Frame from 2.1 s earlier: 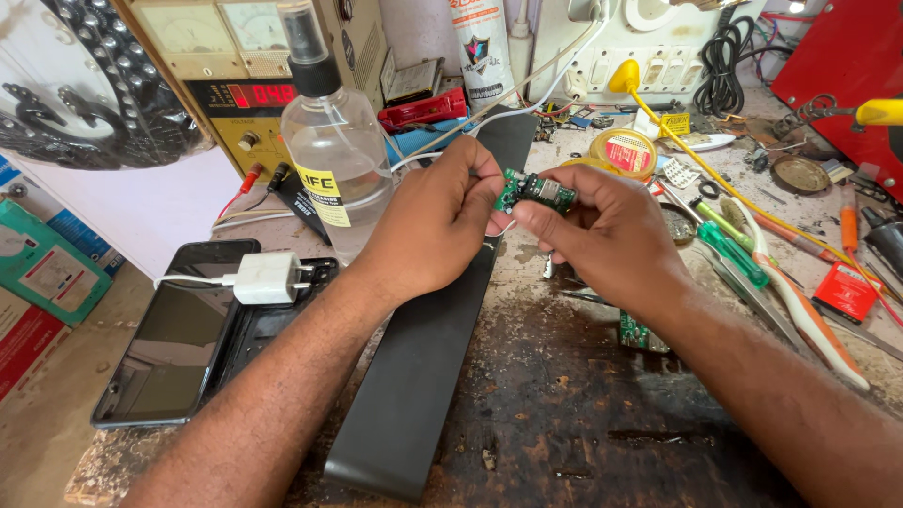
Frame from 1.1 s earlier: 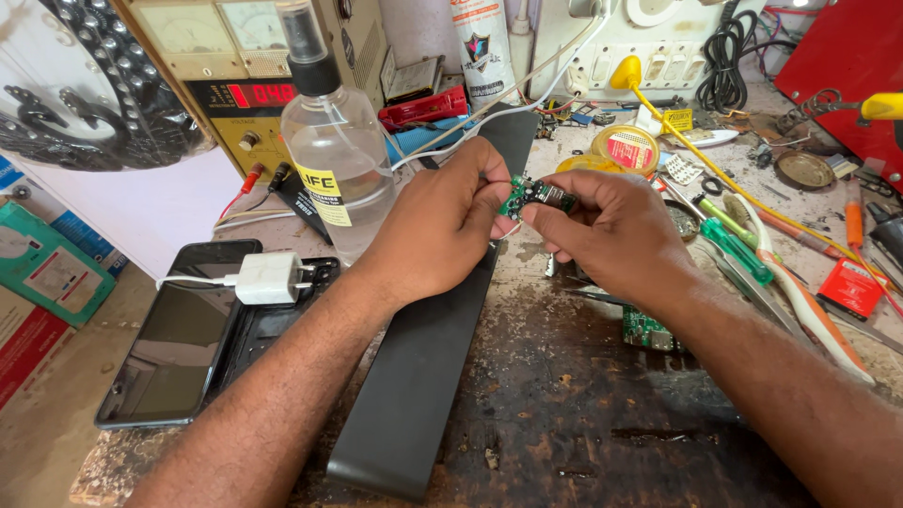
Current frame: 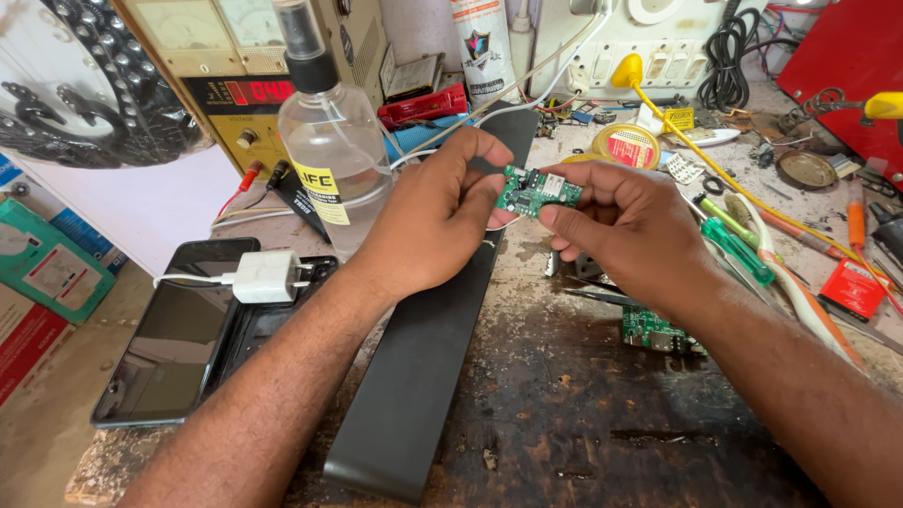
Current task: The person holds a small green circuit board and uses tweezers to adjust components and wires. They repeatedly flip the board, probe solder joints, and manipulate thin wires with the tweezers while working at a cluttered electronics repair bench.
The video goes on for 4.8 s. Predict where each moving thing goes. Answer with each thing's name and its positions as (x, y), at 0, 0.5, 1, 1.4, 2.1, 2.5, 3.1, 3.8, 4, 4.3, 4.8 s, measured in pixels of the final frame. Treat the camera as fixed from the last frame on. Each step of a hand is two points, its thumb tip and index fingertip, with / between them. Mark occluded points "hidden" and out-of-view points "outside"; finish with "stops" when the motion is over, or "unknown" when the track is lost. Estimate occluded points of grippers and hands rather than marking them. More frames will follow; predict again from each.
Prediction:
left hand: (494, 181)/(500, 165) (495, 185)/(514, 165) (497, 184)/(513, 164) (498, 187)/(516, 169) (498, 181)/(520, 183) (510, 187)/(513, 192) (511, 207)/(518, 190) (506, 201)/(523, 196) (495, 188)/(521, 190) (497, 189)/(502, 184) (518, 212)/(512, 196)
right hand: (549, 216)/(546, 179) (546, 217)/(538, 185) (546, 217)/(539, 192) (549, 214)/(541, 181) (556, 212)/(548, 184) (552, 216)/(540, 196) (554, 213)/(545, 190) (554, 218)/(539, 190) (556, 219)/(542, 191) (561, 211)/(550, 184) (567, 204)/(559, 183)

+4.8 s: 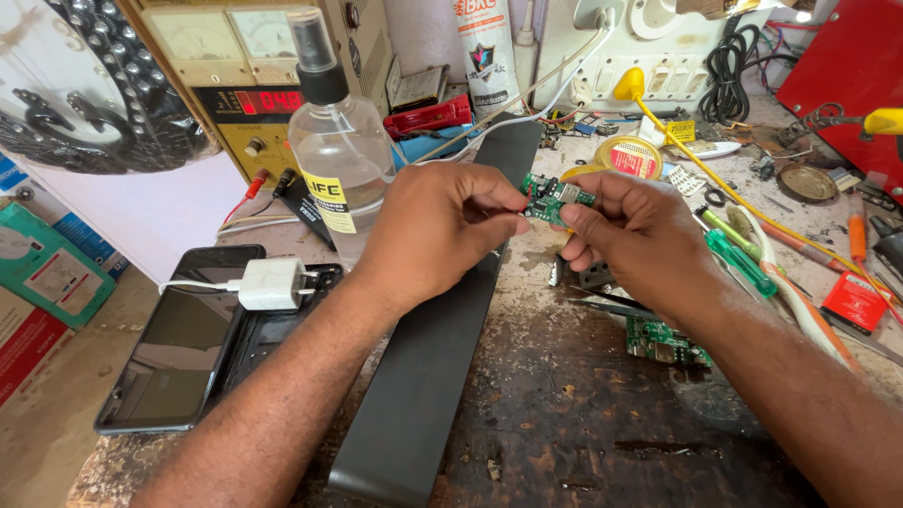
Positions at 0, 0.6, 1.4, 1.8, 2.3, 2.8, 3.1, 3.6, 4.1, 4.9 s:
left hand: (522, 223)/(516, 206) (500, 208)/(505, 162) (501, 210)/(508, 159) (506, 212)/(509, 164) (511, 219)/(527, 182) (507, 214)/(526, 176) (509, 213)/(524, 163) (504, 213)/(527, 170) (500, 211)/(529, 185) (506, 198)/(516, 200)
right hand: (570, 215)/(562, 194) (570, 215)/(557, 197) (570, 212)/(557, 190) (568, 210)/(557, 192) (562, 216)/(547, 200) (562, 213)/(545, 206) (563, 212)/(543, 212) (559, 214)/(542, 209) (567, 215)/(551, 196) (563, 220)/(546, 207)

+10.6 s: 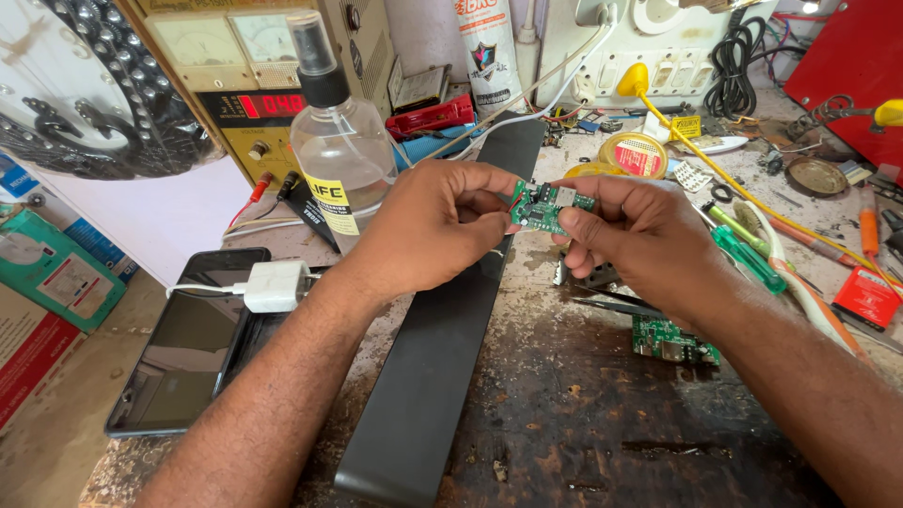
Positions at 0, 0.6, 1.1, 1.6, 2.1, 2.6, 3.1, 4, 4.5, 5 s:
left hand: (503, 226)/(524, 203) (501, 228)/(538, 178) (496, 233)/(535, 176) (508, 236)/(539, 185) (510, 234)/(543, 188) (508, 230)/(538, 188) (505, 232)/(538, 191) (497, 232)/(535, 191) (496, 225)/(536, 179) (514, 239)/(528, 186)
right hand: (568, 219)/(555, 193) (547, 239)/(546, 185) (532, 243)/(540, 185) (531, 238)/(534, 189) (532, 241)/(534, 193) (534, 242)/(536, 194) (544, 232)/(542, 200) (545, 228)/(539, 202) (551, 217)/(544, 203) (548, 215)/(544, 225)

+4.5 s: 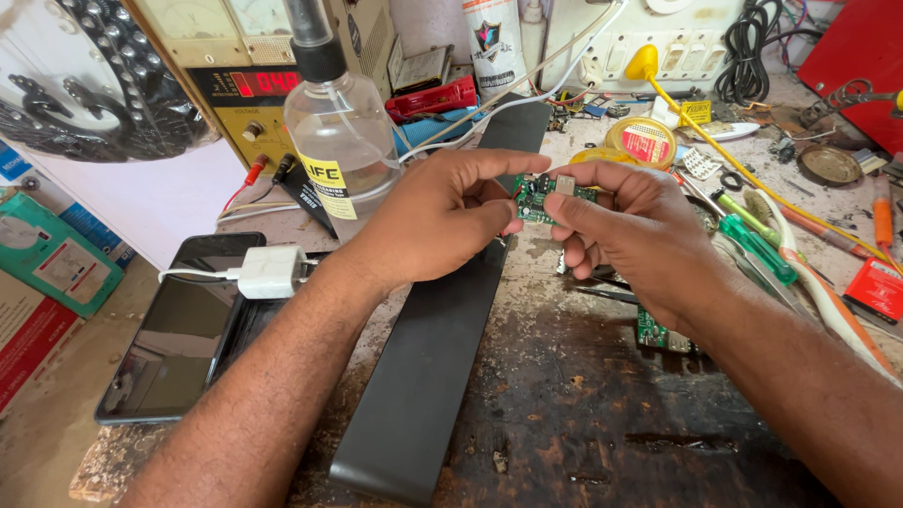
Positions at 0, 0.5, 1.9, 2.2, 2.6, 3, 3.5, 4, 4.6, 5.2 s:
left hand: (501, 211)/(544, 163) (519, 226)/(534, 171) (517, 231)/(517, 186) (518, 229)/(514, 197) (516, 229)/(512, 195) (517, 229)/(513, 195) (518, 229)/(515, 192) (519, 232)/(512, 198) (522, 231)/(517, 190) (518, 221)/(527, 185)
right hand: (558, 204)/(551, 189) (555, 201)/(550, 212) (548, 225)/(541, 179) (541, 227)/(539, 187) (538, 225)/(539, 194) (541, 227)/(539, 196) (548, 222)/(544, 193) (540, 225)/(541, 195) (542, 222)/(539, 200) (549, 224)/(537, 216)

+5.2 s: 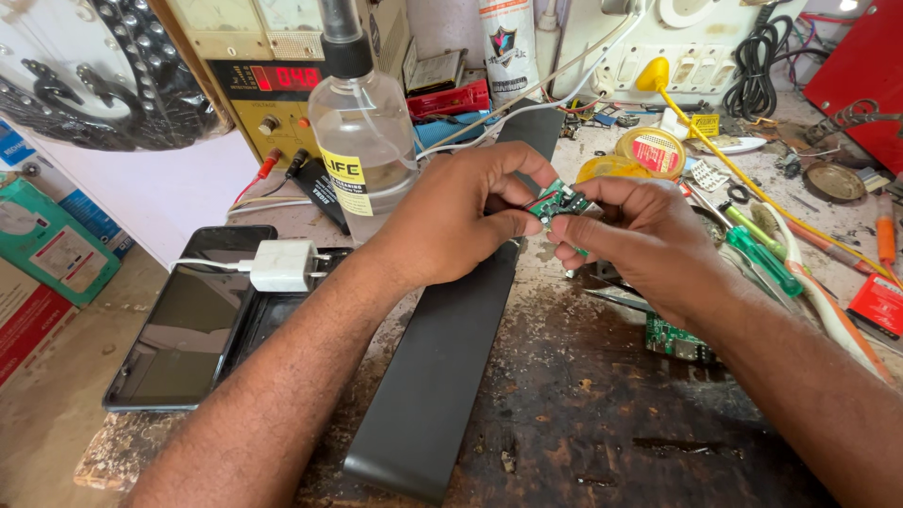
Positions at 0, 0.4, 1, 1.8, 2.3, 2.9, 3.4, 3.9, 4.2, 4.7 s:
small green circuit board with wires: (562, 207) (567, 206) (543, 196) (540, 184) (531, 196) (538, 206) (537, 214) stops
left hand: (535, 222)/(545, 187) (543, 225)/(535, 189) (520, 202)/(525, 155) (548, 235)/(521, 197) (523, 216)/(521, 201) (537, 229)/(523, 196) (543, 254)/(520, 210) (541, 257)/(515, 217) (528, 252)/(511, 213) (534, 252)/(520, 203)
right hand: (563, 227)/(551, 219) (553, 231)/(550, 207) (578, 231)/(558, 212) (577, 224)/(555, 185) (575, 218)/(567, 189) (575, 215)/(567, 182) (570, 226)/(555, 198) (566, 231)/(557, 199) (566, 226)/(562, 205) (567, 224)/(566, 202)

